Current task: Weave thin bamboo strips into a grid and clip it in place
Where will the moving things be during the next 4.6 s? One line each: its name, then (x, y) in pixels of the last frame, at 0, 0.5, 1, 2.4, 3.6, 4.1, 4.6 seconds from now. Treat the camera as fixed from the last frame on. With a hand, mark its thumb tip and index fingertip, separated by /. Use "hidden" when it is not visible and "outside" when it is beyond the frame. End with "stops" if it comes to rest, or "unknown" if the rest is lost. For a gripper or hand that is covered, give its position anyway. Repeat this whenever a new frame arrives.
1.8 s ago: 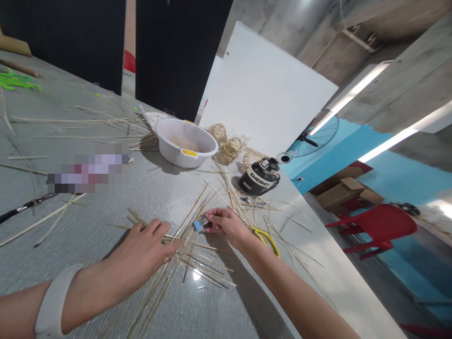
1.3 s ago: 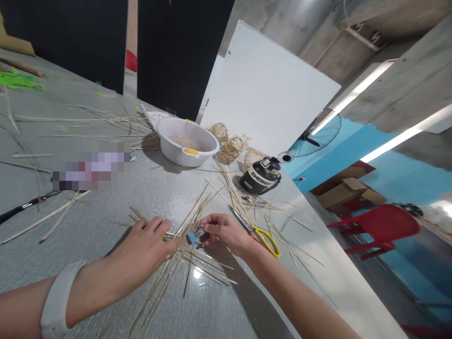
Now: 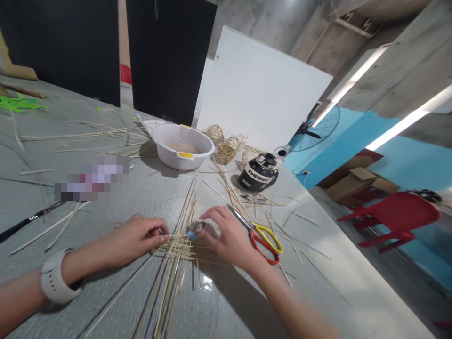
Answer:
woven bamboo strip grid: (175, 249) (177, 239) (179, 230) (182, 232) (197, 232) (225, 231) (223, 224)
blue binder clip: (193, 234) (194, 222) (195, 211) (197, 210) (209, 206) (232, 196) (225, 194)
blue binder clip: (246, 198) (246, 198) hidden (220, 266) (192, 284) (222, 258) (226, 248)
right hand: (199, 234)/(199, 227) (244, 215)/(240, 215) (245, 190)/(248, 187) (231, 259)/(230, 271) (221, 288)/(211, 297) (244, 277)/(230, 275) (249, 263)/(233, 268)

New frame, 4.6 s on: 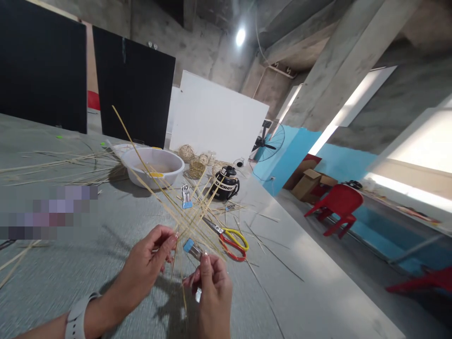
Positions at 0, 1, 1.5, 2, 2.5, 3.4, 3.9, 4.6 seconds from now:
woven bamboo strip grid: (186, 227) (184, 226) (184, 226) (184, 226) (183, 225) (166, 216) (165, 222) (167, 226)
blue binder clip: (186, 202) (182, 200) (181, 200) (182, 202) (182, 201) (172, 199) (173, 204) (174, 209)
blue binder clip: (191, 248) (190, 246) (190, 246) (190, 245) (186, 241) (162, 232) (158, 237) (159, 244)
blue binder clip: (230, 207) (230, 207) (230, 207) (230, 207) (230, 207) (236, 206) (228, 220) (195, 250)
left hand: (178, 237)/(178, 242) (175, 237)/(175, 241) (175, 237)/(174, 242) (175, 239)/(174, 245) (175, 238)/(173, 242) (156, 220)/(155, 229) (152, 224)/(151, 233) (151, 231)/(152, 238)
right hand: (206, 253)/(199, 264) (205, 252)/(198, 265) (205, 251)/(198, 264) (205, 249)/(198, 265) (201, 253)/(188, 257) (238, 201)/(241, 204) (233, 217)/(231, 217) (204, 230)/(202, 241)

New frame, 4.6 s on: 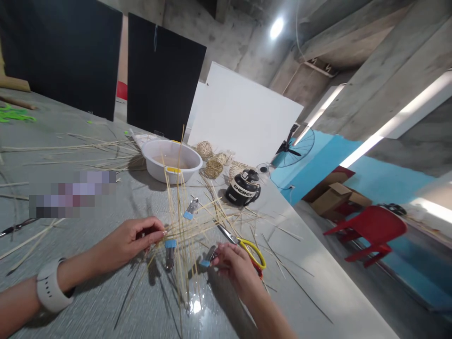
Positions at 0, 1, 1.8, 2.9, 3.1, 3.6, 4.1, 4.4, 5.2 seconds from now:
woven bamboo strip grid: (180, 231) (181, 232) (186, 236) (190, 244) (189, 244) (181, 250) (207, 216) (199, 218) (188, 223)
blue binder clip: (189, 212) (191, 214) (193, 214) (198, 222) (195, 222) (187, 223) hidden hidden (184, 206)
blue binder clip: (170, 250) (171, 251) (178, 255) (183, 265) (184, 266) (198, 239) (214, 209) (198, 214) (196, 239)
blue binder clip: (207, 261) (208, 276) (207, 246) (211, 248) (207, 247) (199, 242) (188, 236) (183, 233) (169, 228)
left hand: (164, 234)/(164, 240) (165, 236)/(164, 242) (171, 241)/(171, 247) (174, 255)/(173, 259) (177, 253)/(175, 259) (186, 249)/(178, 256) (210, 211)/(215, 197) (201, 225)/(209, 206) (196, 196)/(197, 193)
right hand: (219, 240)/(216, 252) (215, 270)/(216, 268) (217, 243)/(216, 252) (219, 247)/(219, 255) (220, 239)/(213, 254) (188, 276)/(176, 252) (217, 200)/(216, 198) (214, 203)/(204, 197) (200, 211)/(198, 219)

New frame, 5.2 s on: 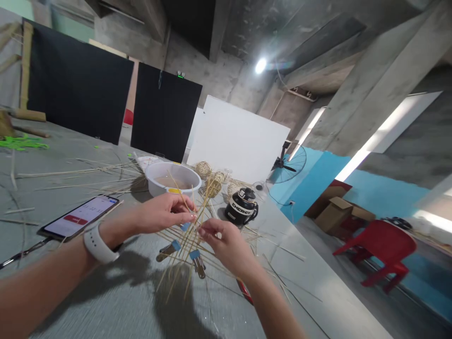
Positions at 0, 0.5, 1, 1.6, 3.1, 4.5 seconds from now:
woven bamboo strip grid: (189, 243) (192, 252) (195, 258) (203, 256) (211, 255) (218, 254)
blue binder clip: (185, 226) (189, 236) (191, 240) (195, 238) (201, 239) (209, 238)
blue binder clip: (196, 259) (202, 273) (207, 276) (214, 273) (222, 268) (229, 265)
blue binder clip: (172, 248) (176, 263) (181, 269) (190, 267) (199, 265) (206, 263)
left hand: (196, 217)/(196, 214) (203, 221)/(200, 228) (205, 224)/(204, 214) (212, 195)/(211, 194) (219, 193)/(210, 200) (221, 190)/(214, 193)
right hand: (200, 230)/(198, 239) (209, 218)/(204, 221) (213, 211)/(209, 213) (213, 200)/(213, 212) (215, 200)/(214, 211) (221, 197)/(220, 211)

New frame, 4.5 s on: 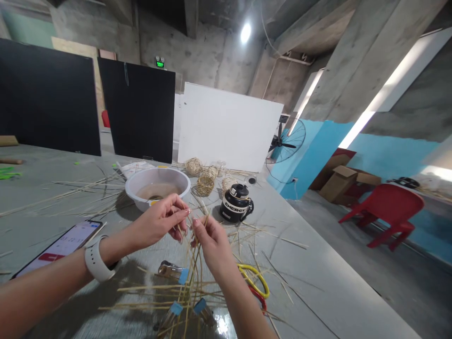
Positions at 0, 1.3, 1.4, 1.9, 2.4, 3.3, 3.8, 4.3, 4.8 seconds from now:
woven bamboo strip grid: (189, 295) (188, 292) (189, 291) (191, 291) (192, 293) (196, 300) (179, 303) (172, 310) (173, 306)
blue binder clip: (179, 274) (176, 277) (177, 277) (179, 275) (179, 280) (182, 287) (169, 295) (159, 308) (159, 305)
blue binder clip: (203, 309) (206, 304) (207, 301) (209, 304) (209, 306) (211, 303) hidden hidden hidden
blue binder clip: (174, 312) (177, 312) (178, 310) (180, 308) (181, 313) (187, 319) (182, 332) (182, 338) (182, 330)
left hand: (193, 210)/(188, 212) (189, 238)/(196, 211) (191, 239)/(193, 213) (190, 237)/(194, 217) (183, 230)/(192, 212) (185, 249)/(200, 226) (165, 261)/(170, 234) (159, 266)/(165, 240) (159, 266)/(165, 243)
right hand: (193, 218)/(197, 232) (184, 220)/(189, 235) (185, 220)/(191, 235) (187, 221)/(192, 237) (189, 219)/(194, 235) (186, 223)/(184, 233) (182, 272)/(182, 268) (173, 279)/(171, 276) (176, 278)/(172, 266)

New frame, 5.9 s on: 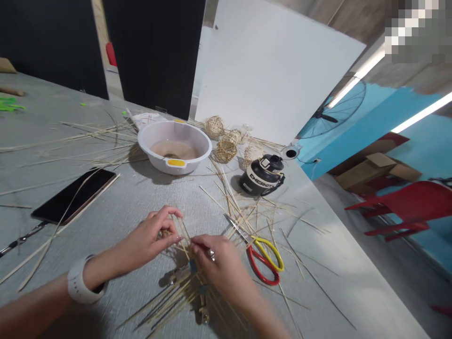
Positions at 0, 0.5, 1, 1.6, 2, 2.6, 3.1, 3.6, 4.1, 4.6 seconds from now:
woven bamboo strip grid: (198, 278) (199, 279) (200, 282) (198, 284) (198, 284) (196, 280) (205, 242) (217, 242) (229, 246) (229, 247)
blue binder clip: (187, 269) (185, 272) (186, 274) (184, 278) (182, 276) (182, 270) (189, 228) (196, 227) hidden hidden
blue binder clip: (203, 301) (207, 313) (204, 306) (204, 314) (199, 314) (192, 311) (199, 256) (209, 260) (218, 260) (209, 263)
left hand: (181, 234)/(183, 219) (180, 238)/(183, 234) (181, 238)/(185, 226) (181, 240)/(183, 228) (180, 236)/(176, 233) (182, 231)/(177, 240) (188, 196)/(185, 204) (214, 194)/(206, 200) (230, 199)/(226, 208) (231, 202)/(227, 210)
right hand: (195, 246)/(186, 251) (197, 268)/(196, 245) (203, 258)/(200, 264) (200, 255)/(195, 262) (198, 252)/(192, 263) (203, 249)/(197, 239) (266, 233)/(259, 237) (210, 247)/(196, 240) (200, 229)/(206, 224) (202, 233)/(207, 231)

